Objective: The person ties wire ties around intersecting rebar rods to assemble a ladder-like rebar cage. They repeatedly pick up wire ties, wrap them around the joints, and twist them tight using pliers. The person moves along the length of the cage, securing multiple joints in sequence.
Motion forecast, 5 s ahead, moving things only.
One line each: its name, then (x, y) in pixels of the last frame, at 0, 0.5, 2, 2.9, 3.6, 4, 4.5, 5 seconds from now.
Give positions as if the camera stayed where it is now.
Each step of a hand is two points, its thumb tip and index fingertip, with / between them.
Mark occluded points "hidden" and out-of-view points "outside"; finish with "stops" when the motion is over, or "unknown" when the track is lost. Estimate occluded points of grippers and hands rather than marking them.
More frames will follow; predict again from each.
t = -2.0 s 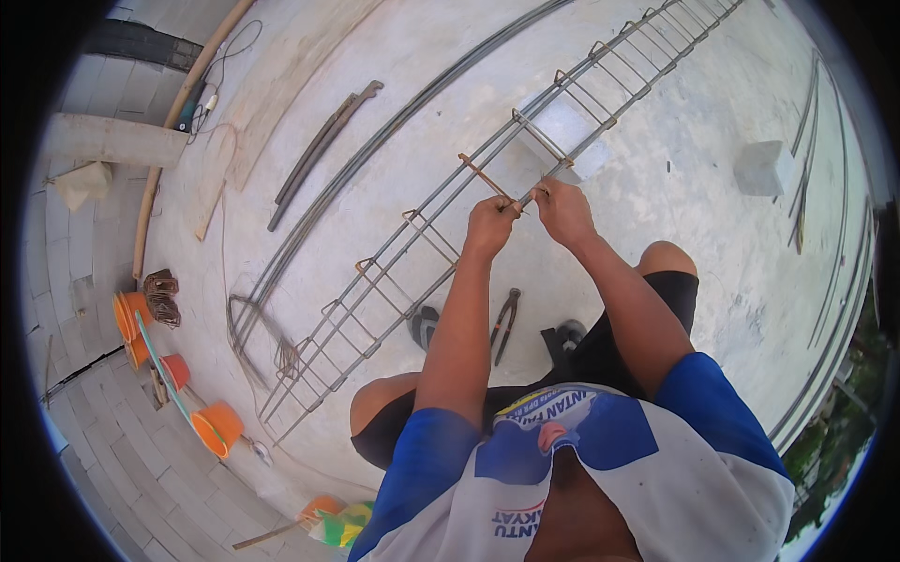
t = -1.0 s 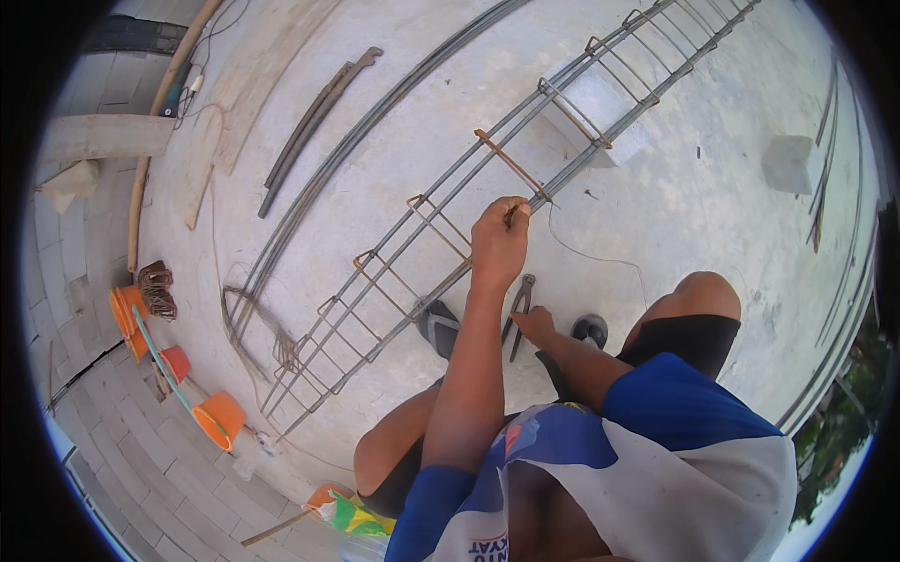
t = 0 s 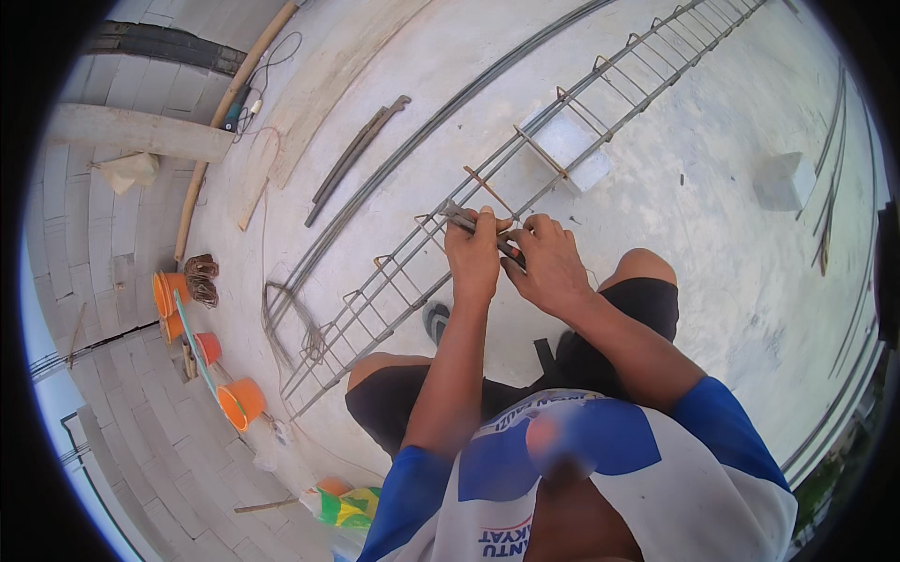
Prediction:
black-handled pincer pliers: (481, 232) (566, 222) (582, 256) (581, 240) (583, 242) (582, 259) (572, 266) (582, 268)
long thin tie wire: (515, 221) (575, 264) (580, 305) (604, 296) (587, 308) (577, 315) (610, 295) (646, 273)
left hand: (488, 208)/(489, 217) (536, 232)/(540, 236) (558, 213)/(563, 215) (549, 205)/(564, 217) (553, 207)/(566, 216) (554, 208)/(560, 225) (554, 219)/(563, 226) (559, 218)/(568, 225)
right hand: (511, 255)/(518, 235) (599, 252)/(582, 222) (582, 280)/(601, 270) (597, 269)/(610, 261) (596, 274)/(613, 267) (588, 288)/(603, 284) (574, 291)/(567, 307) (593, 287)/(575, 304)

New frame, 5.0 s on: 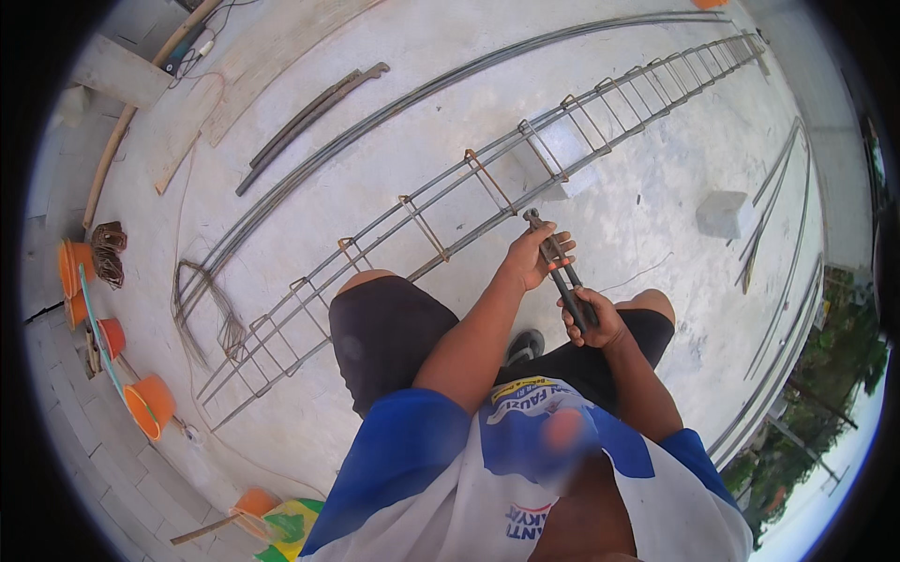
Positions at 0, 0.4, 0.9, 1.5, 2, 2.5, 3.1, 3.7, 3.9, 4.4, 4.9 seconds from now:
black-handled pincer pliers: (560, 270) (534, 184) (510, 186) (550, 241) (522, 256) stops
long thin tie wire: (630, 278) (583, 278) (675, 217) (600, 207) (656, 269) (603, 177) (643, 244) (617, 236) (617, 237) (506, 165) (473, 162)
left hand: (550, 219)/(554, 227) (515, 116)/(531, 135) (549, 122)/(540, 139) (593, 220)/(590, 201) (562, 206)/(532, 182) (594, 168)/(566, 174) (457, 197)/(450, 182) (460, 177)/(451, 180) (469, 157)/(460, 178) (474, 157)/(466, 165) (474, 155)/(470, 164)
right hand: (579, 289)/(557, 305) (605, 297)/(585, 319) (716, 244)/(699, 263) (614, 219)/(606, 218) (600, 210)/(595, 204) (622, 196)/(608, 185) (583, 211)/(577, 209) (539, 195)/(536, 194) (538, 199)/(536, 198) (531, 180)/(523, 180) (483, 166)/(478, 172)

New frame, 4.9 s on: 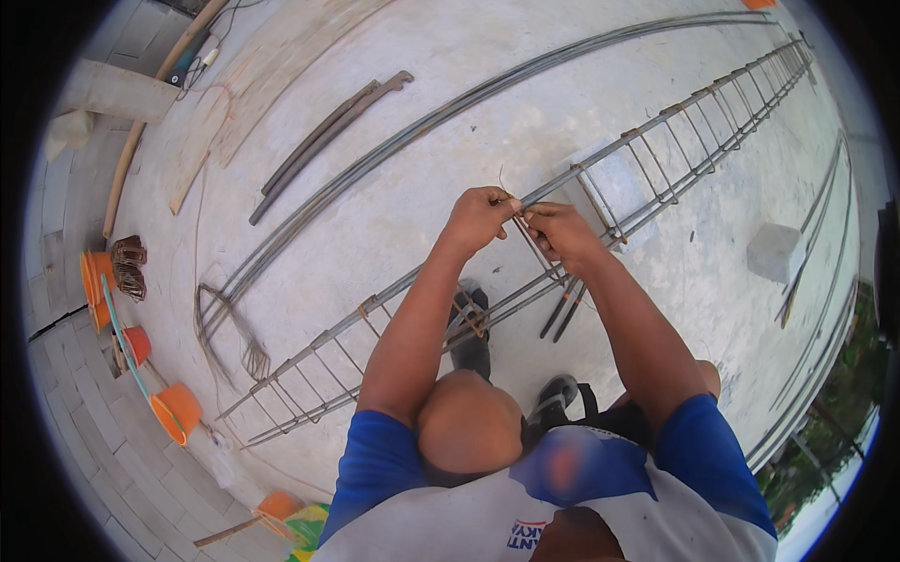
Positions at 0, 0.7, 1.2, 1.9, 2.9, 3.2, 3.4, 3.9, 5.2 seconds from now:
long thin tie wire: (517, 209) (518, 211) (513, 211) (524, 208) (510, 212) (515, 211) (511, 209) (512, 211) (597, 114)
left hand: (519, 203)/(514, 211) (520, 202)/(514, 207) (513, 192)/(511, 207) (519, 213)/(515, 215) (505, 222)/(495, 196) (498, 208)/(497, 203) (497, 205)/(497, 205) (504, 208)/(504, 207) (523, 209)/(490, 182)
right hand: (529, 216)/(523, 221) (525, 215)/(525, 228) (518, 217)/(523, 225) (525, 215)/(521, 221) (514, 221)/(525, 222) (518, 221)/(525, 222) (514, 224)/(525, 222) (515, 221)/(527, 221) (513, 179)/(509, 176)

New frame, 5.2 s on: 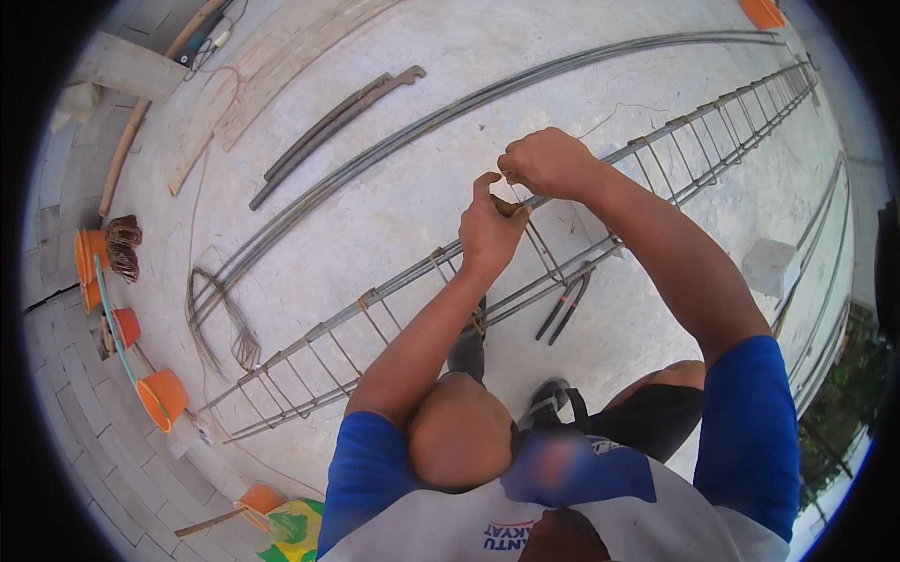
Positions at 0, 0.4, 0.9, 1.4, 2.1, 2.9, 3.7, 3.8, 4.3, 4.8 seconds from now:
black-handled pincer pliers: (565, 303) (565, 303) (567, 301) (595, 317) (592, 223) (545, 166) (546, 166) (547, 165) (547, 143) (568, 138)
long thin tie wire: (605, 119) (644, 103) (567, 111) (577, 115) (595, 101) (567, 71) hidden hidden hidden (675, 34)
left hand: (528, 208)/(497, 179) (516, 221)/(505, 198) (516, 217)/(515, 207) (514, 219)/(511, 208) (521, 216)/(519, 208) (523, 217)/(518, 212) (522, 222)/(514, 210) (522, 223)/(514, 205) (577, 176)/(565, 170) (597, 161)/(591, 145)
right hand: (520, 178)/(516, 175) (531, 185)/(533, 182) (544, 321)/(569, 318) (594, 345)/(597, 345) (648, 194)/(641, 196) (600, 127)/(557, 116) (609, 156)/(609, 136) (610, 155)/(609, 135) (593, 138)/(574, 107) (613, 137)/(606, 128)

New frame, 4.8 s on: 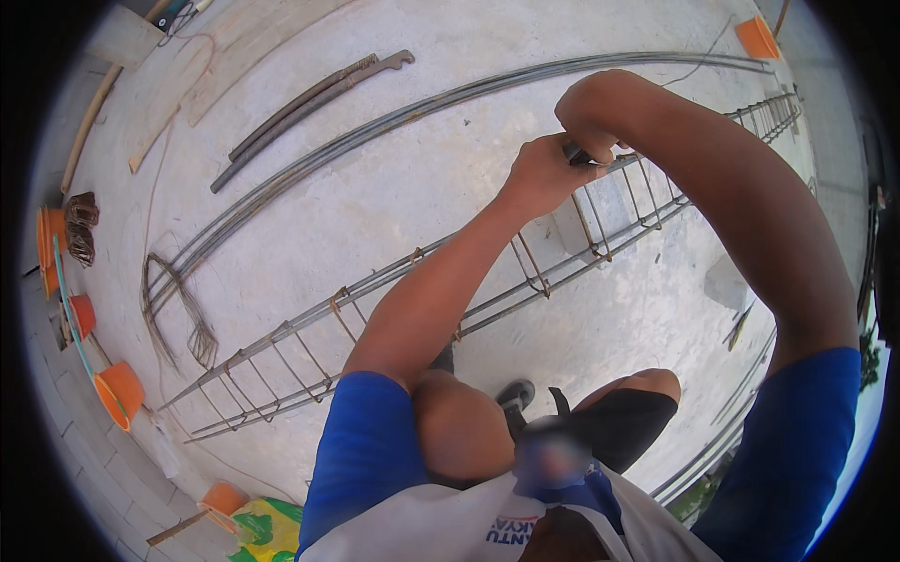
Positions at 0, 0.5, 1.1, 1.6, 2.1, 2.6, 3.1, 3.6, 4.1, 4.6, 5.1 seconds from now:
black-handled pincer pliers: (577, 155) (564, 147) (557, 151) (575, 168) (584, 171) (613, 190) (758, 172) (754, 375) (814, 295) (783, 147) (821, 155)
long thin tie wire: (696, 67) (693, 78) (625, 19) (716, 104) (694, 70) (536, 139) hidden hidden hidden hidden hidden
white concrete block: (724, 284) (724, 284) (724, 284) (724, 284) (724, 284) (724, 284) (724, 284) (724, 284) (724, 284) (733, 284) (816, 334)
left hand: (594, 177)/(587, 159) (595, 181)/(571, 180) (600, 181)/(571, 185) (597, 180)/(574, 180) (605, 187)/(583, 175) (549, 131)/(526, 116) (779, 161)/(746, 166) (763, 411)/(728, 376) (813, 307)/(800, 296) (792, 176)/(778, 167) (824, 171)/(819, 165)
right hand: (616, 156)/(608, 146) (591, 129)/(581, 111) (581, 127)/(579, 117) (595, 141)/(593, 132) (613, 173)/(607, 154) (656, 202)/(670, 205) (655, 349)/(673, 279) (632, 528)/(624, 539) (754, 306)/(752, 321) (741, 285)/(748, 302) (821, 339)/(819, 341)

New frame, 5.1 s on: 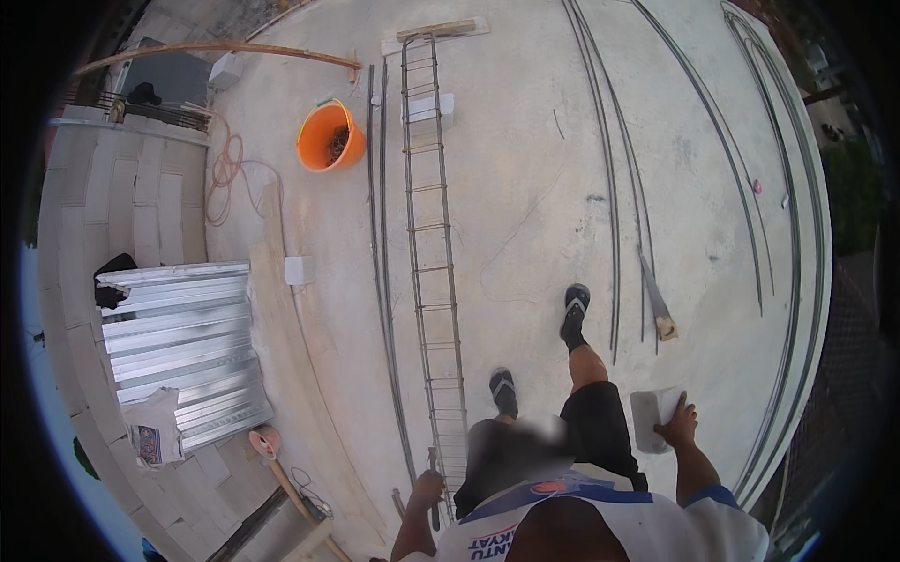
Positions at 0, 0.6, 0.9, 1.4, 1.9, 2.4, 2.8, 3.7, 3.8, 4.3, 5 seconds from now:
black-handled pincer pliers: (433, 485) (503, 415) (500, 327) (550, 271) (513, 269) (392, 232) (334, 187) (385, 163) (380, 147) (388, 148) (404, 149)
long thin tie wire: hidden hidden hidden hidden hidden hidden (380, 162) (389, 136) (389, 126) (392, 126) (423, 128)
white concrete block: (655, 419) (610, 125) (498, 78) (494, 127) (535, 141) (485, 133) hidden hidden hidden hidden hidden
left hand: (445, 485)/(441, 485) (509, 406)/(511, 406) (505, 317)/(504, 317) (551, 263)/(552, 267) (517, 263)/(517, 266) (399, 226)/(396, 226) (337, 182)/(335, 189) (394, 154)/(390, 161) (395, 148)/(387, 156) (395, 143)/(396, 154) (391, 139)/(378, 146)
right hand: (657, 430)/(688, 391) (643, 148)/(616, 101) (539, 77)/(497, 64) (515, 135)/(499, 145) (565, 141)/(556, 156) (464, 157)/(461, 162) (354, 171)/(355, 176) (393, 125)/(391, 126) (396, 117)/(394, 117) (399, 114)/(398, 115) (428, 117)/(426, 118)

